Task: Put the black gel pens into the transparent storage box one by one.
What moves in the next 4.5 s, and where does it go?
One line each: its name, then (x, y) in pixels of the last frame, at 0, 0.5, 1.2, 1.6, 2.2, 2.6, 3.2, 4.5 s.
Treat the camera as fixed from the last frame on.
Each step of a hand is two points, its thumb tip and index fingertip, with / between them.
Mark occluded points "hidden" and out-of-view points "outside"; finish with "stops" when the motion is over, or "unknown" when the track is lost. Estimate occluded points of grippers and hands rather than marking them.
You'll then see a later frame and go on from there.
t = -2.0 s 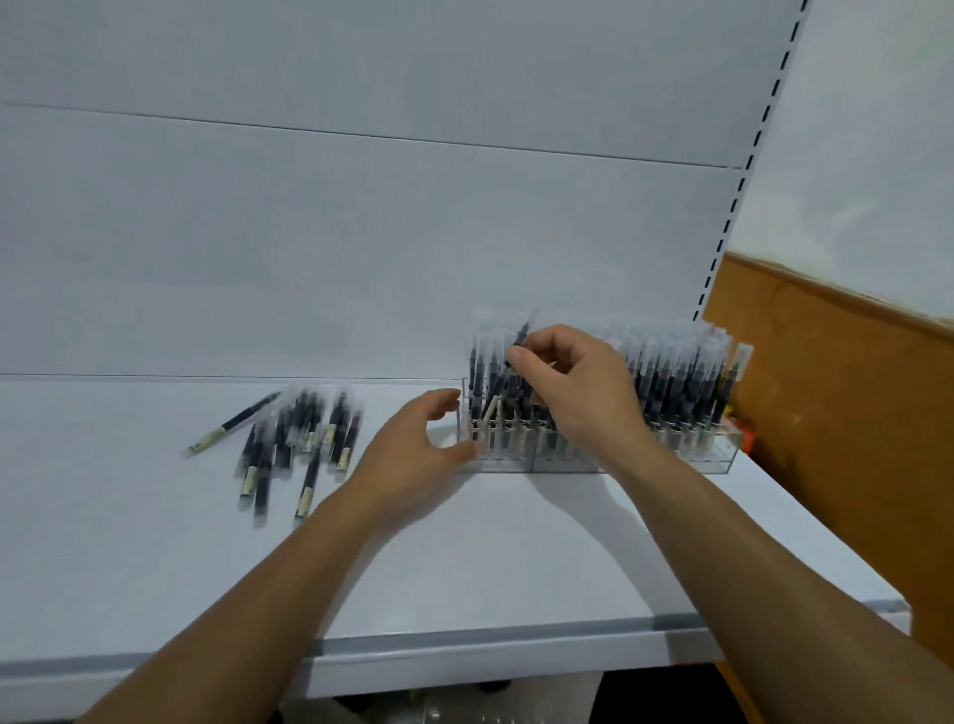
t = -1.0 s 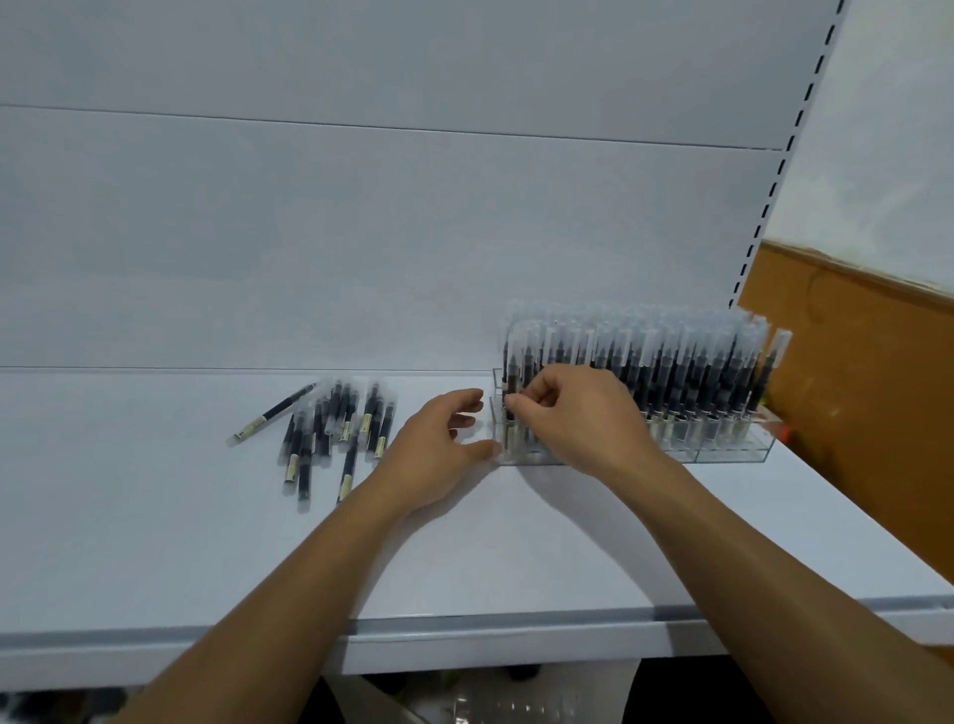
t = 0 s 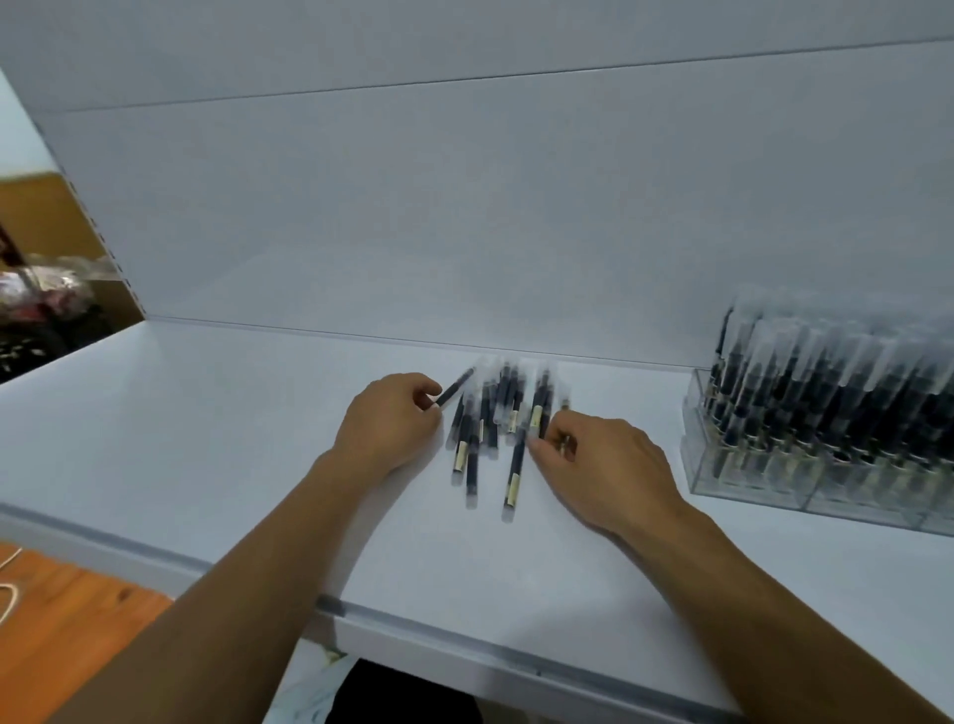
black gel pen: (565, 421) (579, 431) (535, 394) (526, 388) (779, 397) (826, 375) (766, 422) hidden
black gel pen: (447, 393) (444, 428) (444, 423) (459, 383) (677, 389) (728, 434) (738, 441) (757, 458)
black gel pen: (464, 442) (464, 442) (457, 423) (468, 383) (685, 394) (733, 440) (742, 450) (833, 396)
left hand: (430, 403)/(441, 387) (479, 422)/(435, 434) (454, 428)/(440, 437) (468, 390)/(468, 397) (682, 407)/(680, 392) (736, 454)/(729, 434) (739, 467)/(731, 442) (749, 476)/(754, 457)
right hand: (531, 430)/(551, 452) (551, 441)/(559, 432) (539, 442)/(541, 437) (535, 437)/(538, 435) (755, 425)/(773, 427) (811, 388)/(828, 382) (750, 418)/(771, 448) (822, 384)/(839, 397)

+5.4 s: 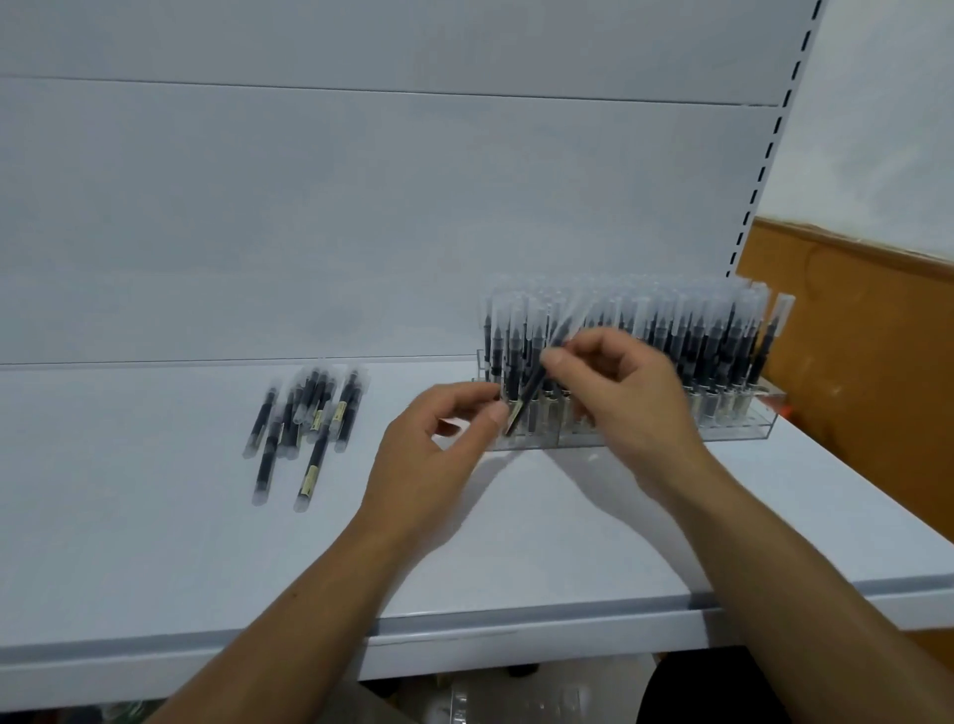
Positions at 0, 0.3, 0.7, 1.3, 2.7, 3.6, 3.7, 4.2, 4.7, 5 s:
black gel pen: (540, 373) (586, 329) (557, 376) hidden hidden hidden hidden hidden hidden hidden
black gel pen: (349, 412) (349, 412) (349, 412) (349, 412) (350, 382) (346, 381) (342, 381) (366, 364) (615, 344) (595, 333)
black gel pen: (261, 419) (261, 419) (261, 419) (261, 419) (242, 447) (251, 453) (248, 453) (299, 365) (526, 377) (530, 391)
black gel pen: (268, 460) (268, 460) (268, 460) (268, 460) (268, 460) (256, 457) (254, 456) (314, 369) (547, 380) (549, 394)
left hand: (496, 406)/(501, 387) (495, 421)/(491, 377) (491, 422)/(491, 374) (448, 396)/(451, 363) (241, 433)/(230, 447) (271, 450)/(252, 456) (263, 448)/(249, 455) (319, 372)/(328, 376) (545, 390)/(556, 387) (550, 409)/(556, 400)
right hand: (546, 354)/(550, 361) (586, 308)/(594, 318) (545, 361)/(566, 367) (520, 408)/(528, 419) (362, 410)/(356, 397) (355, 405)/(345, 401) (352, 408)/(342, 404) (365, 392)/(360, 382) (600, 343)/(600, 344) (585, 334)/(591, 329)

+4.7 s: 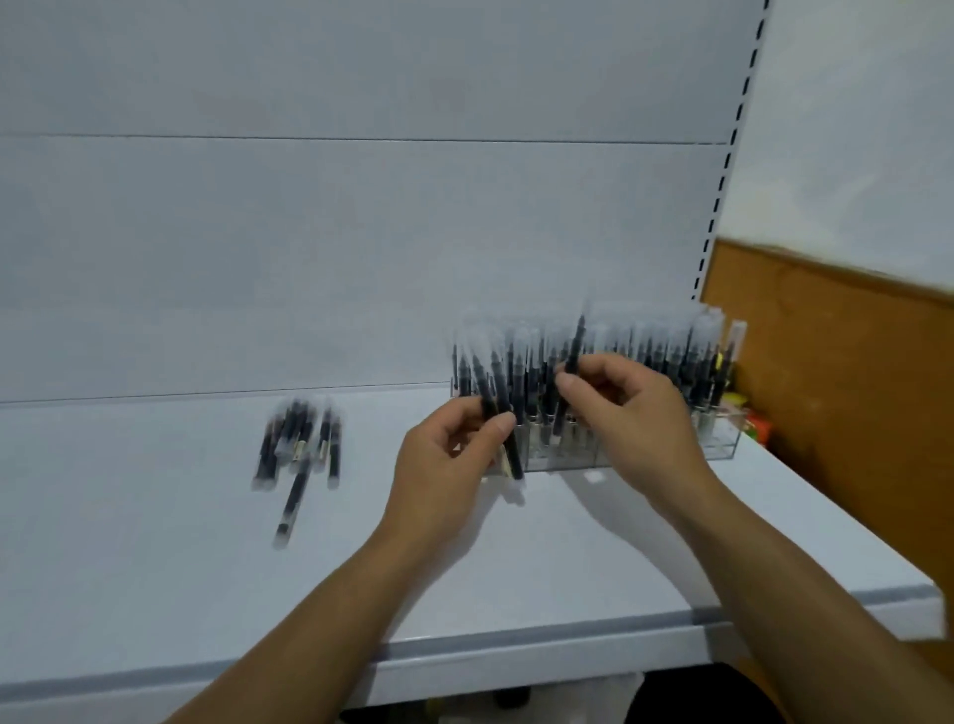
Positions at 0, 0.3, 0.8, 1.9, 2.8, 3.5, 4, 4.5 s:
black gel pen: (569, 373) (555, 361) (539, 404) hidden hidden hidden hidden hidden
black gel pen: (489, 406) (494, 419) (504, 430) (511, 428) (558, 414) (592, 358) (581, 397) (572, 399)
black gel pen: (505, 409) (510, 422) (517, 431) (583, 349) hidden hidden hidden hidden
left hand: (506, 418)/(515, 415) (512, 436)/(518, 427) (523, 439)/(526, 430) (526, 446)/(532, 427) (558, 460)/(568, 442) (512, 477)/(508, 424) stops
right hand: (557, 372)/(557, 373) (546, 363)/(552, 358) (529, 406)/(537, 400) (579, 336)/(584, 337) (543, 435)/(546, 445) (589, 336)/(597, 353) (572, 370)/(595, 384) (564, 388)/(585, 403)

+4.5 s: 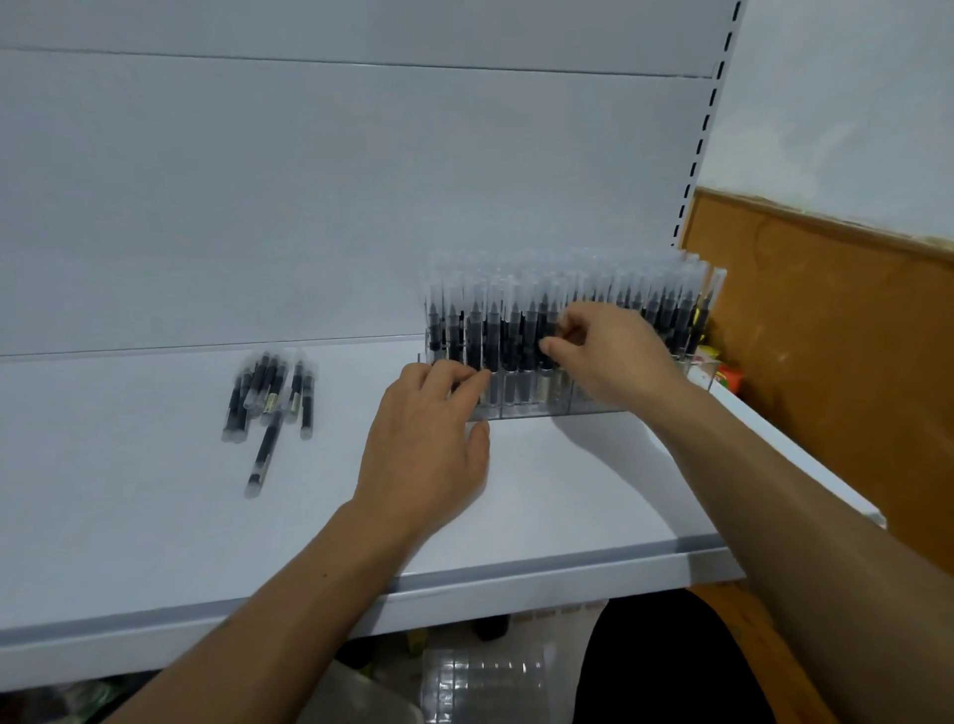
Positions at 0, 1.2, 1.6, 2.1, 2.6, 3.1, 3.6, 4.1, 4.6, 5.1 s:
black gel pen: (307, 403) (307, 403) (314, 396) (324, 425) (311, 405) (298, 392) (402, 377) (615, 303) (570, 346) (563, 354)
black gel pen: (243, 408) (243, 408) (238, 424) (231, 445) (228, 436) (219, 429) (361, 343) (552, 358) stops
black gel pen: (232, 406) (232, 406) (226, 423) (217, 444) (215, 439) (208, 430) (349, 353) (538, 360) (532, 367) (533, 365)
left hand: (481, 422)/(481, 372) (215, 383)/(208, 371) (275, 379)/(280, 369) (238, 389)/(231, 373) (237, 432)/(197, 442) (219, 420)/(196, 435) (364, 355)/(366, 351) (561, 369)/(559, 363) (553, 376)/(541, 370) (559, 373)/(548, 369)
right hand: (540, 336)/(560, 350) (285, 382)/(295, 384) (282, 396)/(297, 406) (306, 414)/(306, 416) (299, 398)/(307, 380) (298, 404)/(293, 396) (393, 398)/(396, 392) (603, 301)/(612, 292) (558, 332)/(576, 330) (553, 350)/(568, 350)

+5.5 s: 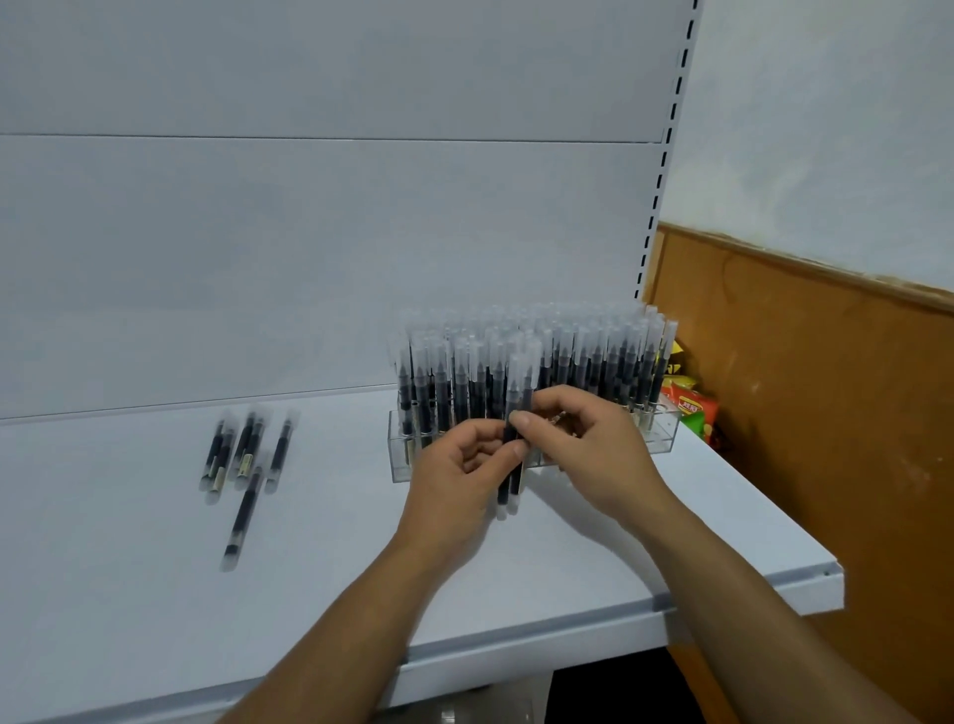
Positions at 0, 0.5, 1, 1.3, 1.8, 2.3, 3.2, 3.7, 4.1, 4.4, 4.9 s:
black gel pen: (523, 421) (568, 357) (548, 401) (549, 397) hidden hidden hidden hidden hidden hidden hidden
black gel pen: (510, 427) (501, 422) (502, 422) (506, 422) (558, 397) (569, 385) (565, 402) hidden hidden hidden hidden
black gel pen: (280, 451) (280, 451) (280, 451) (280, 451) (280, 451) (280, 451) (280, 451) (280, 451) (280, 451) (280, 451) (300, 471)
black gel pen: (224, 461) (224, 461) (224, 461) (224, 461) (224, 461) (224, 461) (224, 461) (224, 461) (224, 461) (224, 461) (203, 471)
black gel pen: (213, 452) (213, 452) (213, 452) (213, 452) (213, 452) (213, 452) (213, 452) (213, 452) (213, 452) (213, 453) (199, 466)
left hand: (525, 444)/(524, 430) (515, 438)/(519, 424) (517, 438)/(521, 422) (522, 438)/(522, 416) (534, 451)/(534, 410) (513, 466)/(507, 423) (488, 481)/(498, 437) (220, 499)/(227, 465) (176, 462)/(176, 445) (212, 445)/(193, 466) (216, 462)/(188, 471)
right hand: (515, 413)/(517, 416) (562, 344)/(563, 345) (537, 395)/(558, 394) (548, 381)/(558, 397) (557, 386)/(558, 393) (562, 376)/(575, 379) (551, 401)/(578, 416) (309, 499)/(319, 480) (227, 482)/(272, 488) (244, 455)/(279, 440) (266, 463)/(285, 473)

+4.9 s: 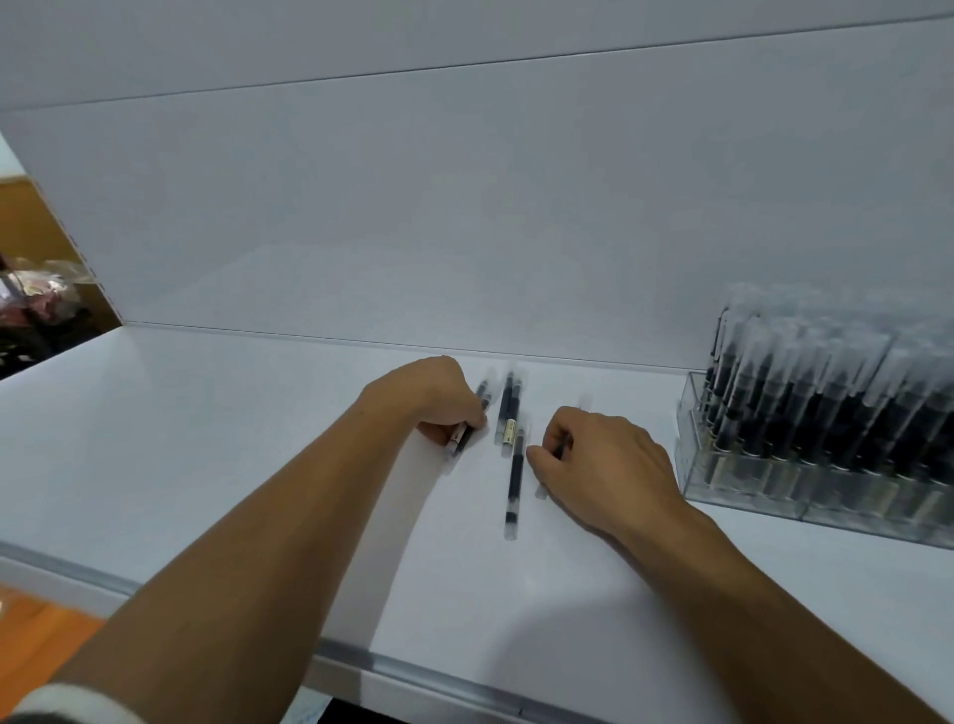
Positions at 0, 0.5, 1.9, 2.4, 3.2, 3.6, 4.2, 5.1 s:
black gel pen: (558, 449) (562, 451) outside outside outside hidden hidden hidden
black gel pen: (471, 427) (464, 437) outside outside outside outside outside hidden
black gel pen: (465, 419) (457, 428) outside outside outside outside outside outside
left hand: (477, 418)/(456, 422) (466, 427)/(451, 435) outside outside outside outside outside outside
right hand: (534, 437)/(551, 452) (553, 451)/(553, 458) outside outside outside outside outside outside

